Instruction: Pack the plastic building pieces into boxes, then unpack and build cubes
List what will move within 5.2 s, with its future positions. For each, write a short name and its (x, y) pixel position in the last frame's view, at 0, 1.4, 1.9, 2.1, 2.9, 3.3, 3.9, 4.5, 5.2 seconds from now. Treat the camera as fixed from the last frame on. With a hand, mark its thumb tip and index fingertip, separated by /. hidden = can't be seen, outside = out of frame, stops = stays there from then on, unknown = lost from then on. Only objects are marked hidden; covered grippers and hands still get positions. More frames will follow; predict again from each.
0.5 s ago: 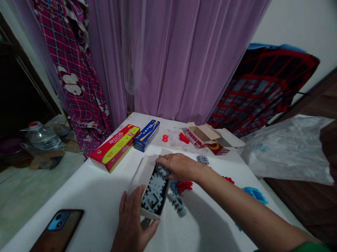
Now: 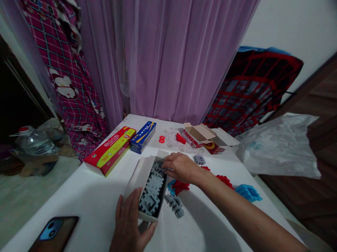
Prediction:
stack of lavender-grey building pieces: (199, 160) hidden (199, 152) (182, 161) (162, 164) (159, 168) (161, 168) (165, 176) (168, 180)
bunch of loose grey building pieces: (174, 205) (174, 205) (174, 205) (174, 205) (174, 205) (174, 205) (174, 204) (170, 204) (172, 214)
left hand: (148, 214)/(140, 192) (145, 212)/(139, 192) (146, 215)/(140, 191) (146, 215)/(141, 192) (147, 215)/(140, 192) (147, 215)/(139, 193) (148, 214)/(141, 191) (135, 220)/(139, 192) (142, 205)/(131, 181)

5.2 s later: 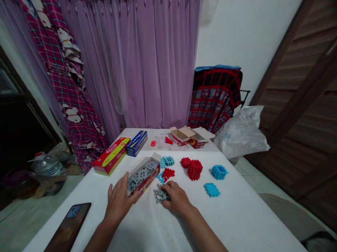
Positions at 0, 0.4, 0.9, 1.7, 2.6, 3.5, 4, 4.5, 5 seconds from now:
bunch of loose grey building pieces: (161, 195) (169, 196) (168, 197) (165, 192) (162, 193) (164, 199) (162, 196) (163, 197) (157, 187)
left hand: (136, 187)/(127, 172) (131, 190)/(124, 171) (131, 191)/(121, 173) stops
right hand: (164, 202)/(160, 190) (177, 206)/(170, 191) (183, 204)/(175, 193) (166, 169)/(161, 168) (167, 191)/(161, 185) (171, 212)/(162, 192) (172, 205)/(163, 194) (168, 207)/(164, 193) (161, 191)/(158, 184)

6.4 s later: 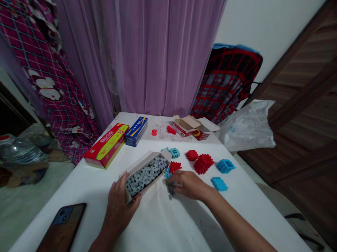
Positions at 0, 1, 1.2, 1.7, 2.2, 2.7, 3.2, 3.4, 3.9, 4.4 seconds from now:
red cardboard box with white label: (146, 176) (142, 179) (140, 181) (139, 181) (140, 179) (141, 177) stops
bunch of loose grey building pieces: (171, 185) (154, 166) hidden hidden hidden hidden hidden hidden hidden hidden
left hand: (137, 192)/(125, 174) (136, 193)/(124, 174) (136, 193)/(124, 175) (138, 193)/(125, 175) (136, 193)/(123, 175) (114, 196)/(101, 182) (121, 196)/(121, 184) (125, 192)/(125, 185) (117, 181)/(110, 174) (112, 171)/(107, 159)
right hand: (176, 187)/(170, 185) (165, 172)/(156, 168) (155, 171)/(148, 172) (147, 183)/(144, 179) (150, 175)/(150, 175) (172, 157)/(169, 160) (161, 166)/(161, 163) (163, 168)/(162, 160) (161, 158)/(160, 151) (151, 147)/(147, 146)

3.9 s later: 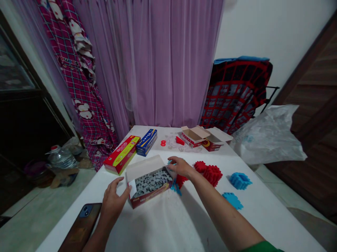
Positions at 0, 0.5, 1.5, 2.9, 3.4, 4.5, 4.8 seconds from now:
red cardboard box with white label: (151, 184) (150, 184) (150, 185) (151, 185) (151, 183) (137, 135) (139, 136)
left hand: (128, 186)/(123, 179) (125, 176)/(121, 165) (131, 193)/(134, 183) (134, 190)/(138, 179) (135, 197)/(142, 185) (138, 137)/(133, 131) (144, 139)/(139, 131)
right hand: (168, 167)/(167, 160) (158, 156)/(155, 156) unknown

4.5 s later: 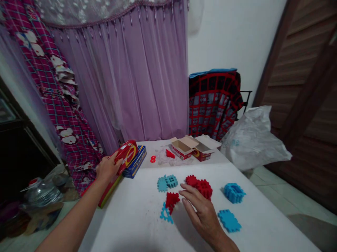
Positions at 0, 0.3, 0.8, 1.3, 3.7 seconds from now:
dark red cardboard box with grey interior: (203, 150) (203, 150) (203, 150) (207, 148) (138, 235)
left hand: (122, 159)/(118, 153) (130, 160)/(124, 152) (184, 158)/(187, 152) (208, 152)/(204, 148) (107, 247)/outside
right hand: (187, 200)/(180, 193) (221, 180)/(214, 175) (268, 165)/(260, 162) (277, 163)/(268, 160) (262, 174)/(253, 170)

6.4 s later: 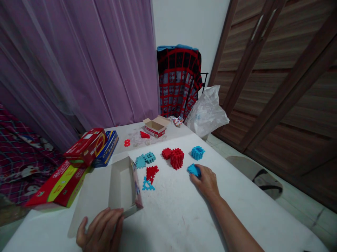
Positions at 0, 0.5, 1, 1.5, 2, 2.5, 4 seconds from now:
dark red cardboard box with grey interior: (124, 186) (119, 189) (120, 188) (120, 189) (121, 188) (120, 190) (122, 196)
flat stack of blue building pieces: (194, 170) (187, 173) (188, 172) (187, 173) stops
stack of red building pieces: (177, 155) (177, 155) (177, 155) (177, 155) (177, 155) (172, 158) (117, 169)
right hand: (194, 174)/(194, 166) (188, 177)/(187, 169) (188, 176)/(188, 168) (188, 177)/(188, 167) (180, 159)/(185, 150) (168, 158)/(169, 148) (114, 174)/(117, 157)

